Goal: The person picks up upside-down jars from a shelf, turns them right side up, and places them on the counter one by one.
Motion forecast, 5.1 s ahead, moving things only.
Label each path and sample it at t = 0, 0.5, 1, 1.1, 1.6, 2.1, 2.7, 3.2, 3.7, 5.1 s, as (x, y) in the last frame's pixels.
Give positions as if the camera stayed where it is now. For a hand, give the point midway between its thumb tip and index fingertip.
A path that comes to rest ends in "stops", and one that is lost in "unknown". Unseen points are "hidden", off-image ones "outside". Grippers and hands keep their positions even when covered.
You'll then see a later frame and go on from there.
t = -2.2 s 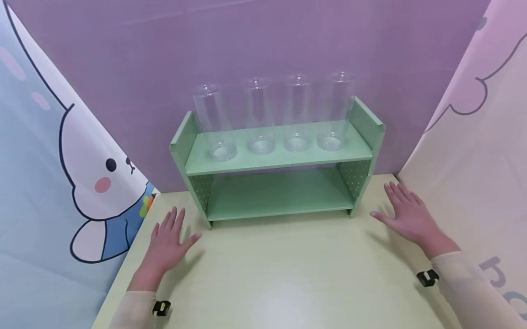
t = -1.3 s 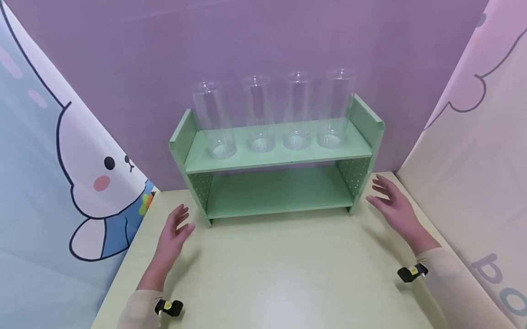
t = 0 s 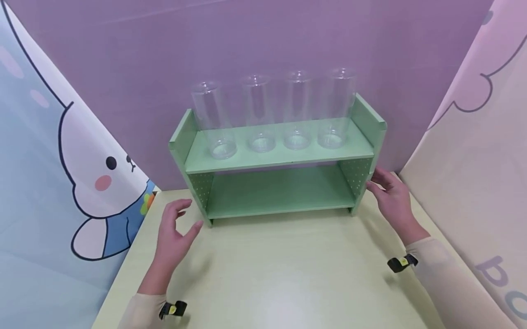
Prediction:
clear plastic jar with lid: (214, 121) (214, 121) (214, 121) (214, 121) (215, 122) (222, 139) (258, 191) (273, 215) (275, 219) (289, 230)
left hand: (194, 210) (214, 150) (211, 125) (211, 124) (211, 123) (218, 144) (255, 199) (268, 220) (270, 224) (285, 234)
right hand: (367, 175) (367, 175) (367, 174) (367, 174) (367, 175) (367, 175) (366, 174) (367, 175) (371, 178) (290, 214)

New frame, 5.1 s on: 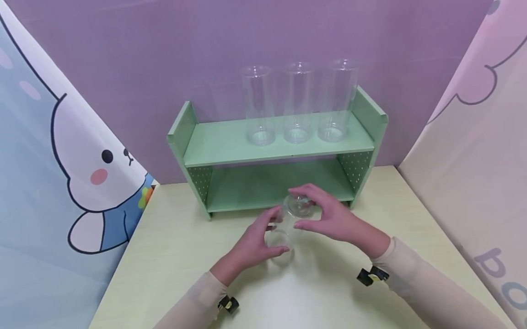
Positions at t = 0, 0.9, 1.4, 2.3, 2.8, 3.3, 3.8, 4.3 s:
clear plastic jar with lid: (289, 224) (294, 217) (296, 211) (285, 209) (284, 210) (280, 214) (278, 218) (276, 222)
left hand: (284, 228) (280, 226) (275, 222) (256, 206) (253, 204) (257, 203) (261, 202) (266, 203)
right hand: (290, 209) (305, 197) (315, 189) (312, 207) (308, 215) (302, 226) (295, 234) (290, 238)

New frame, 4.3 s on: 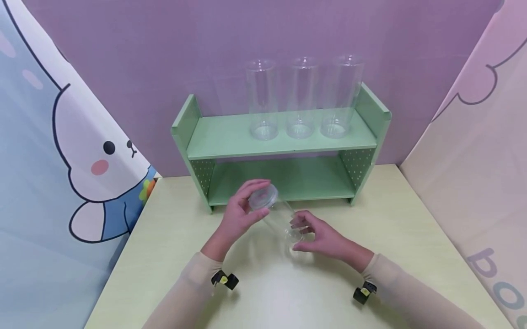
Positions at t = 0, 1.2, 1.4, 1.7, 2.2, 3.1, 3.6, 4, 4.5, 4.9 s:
clear plastic jar with lid: (277, 217) (228, 205) (226, 205) (224, 205) (223, 205) (225, 204) stops
left hand: (267, 198) (224, 189) (221, 189) (220, 190) (220, 191) (222, 194) (222, 191) (217, 190) (212, 189) (207, 189)
right hand: (291, 233) (298, 233) (298, 233) (297, 234) (297, 234) (299, 231) (319, 209) (338, 192) (373, 169) (370, 163)

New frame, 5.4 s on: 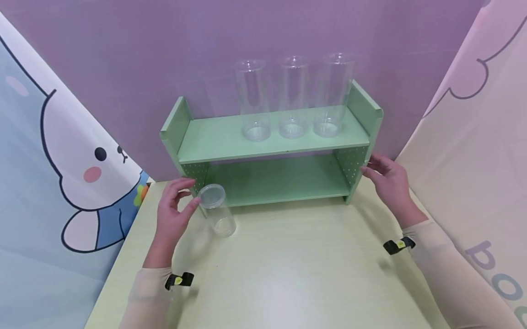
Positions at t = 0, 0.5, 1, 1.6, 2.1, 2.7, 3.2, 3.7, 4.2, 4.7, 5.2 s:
clear plastic jar with lid: (254, 101) (254, 101) (254, 101) (254, 101) (255, 102) (256, 114) (255, 143) (264, 170) (272, 191) (278, 204) (278, 207)
left hand: (194, 190) (217, 165) (243, 120) (249, 107) (250, 105) (250, 118) (250, 149) (260, 177) (268, 200) (272, 210) (273, 213)

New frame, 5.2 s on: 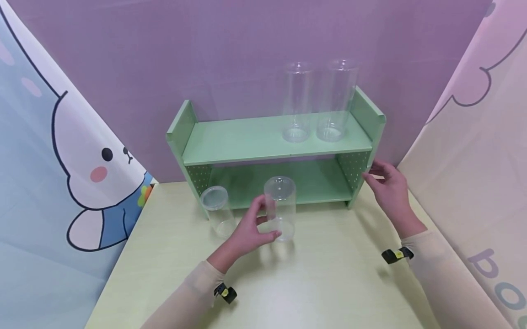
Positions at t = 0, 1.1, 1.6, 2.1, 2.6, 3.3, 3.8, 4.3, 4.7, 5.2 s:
clear plastic jar with lid: (281, 209) (289, 219) (292, 223) (295, 217) (298, 208) (299, 205) (297, 209) (297, 211) (294, 213) (290, 216)
left hand: (275, 216) (283, 222) (284, 224) (282, 224) (278, 223) (273, 216) (270, 213) (269, 210) (269, 208) (272, 206)
right hand: (367, 167) (298, 199) (296, 204) (306, 196) (317, 189) (325, 194) (324, 205) (323, 212) (318, 218) (310, 226)

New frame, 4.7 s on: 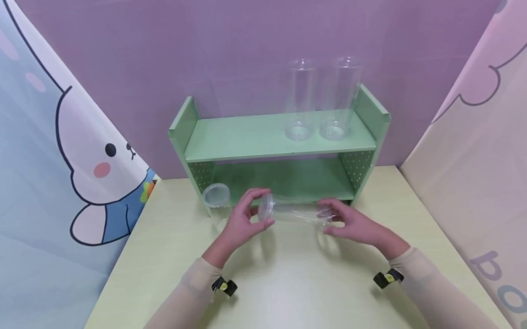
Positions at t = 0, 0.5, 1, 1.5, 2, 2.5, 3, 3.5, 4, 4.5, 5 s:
clear plastic jar with lid: (296, 212) (292, 215) (289, 216) (286, 217) (263, 209) (256, 205) (255, 209) stops
left hand: (270, 206) (274, 204) (280, 201) (281, 201) (265, 190) (259, 187) (261, 192) (262, 194) (261, 195) (261, 196) (256, 195)
right hand: (320, 217) (311, 225) (305, 231) (304, 231) (306, 232) stops

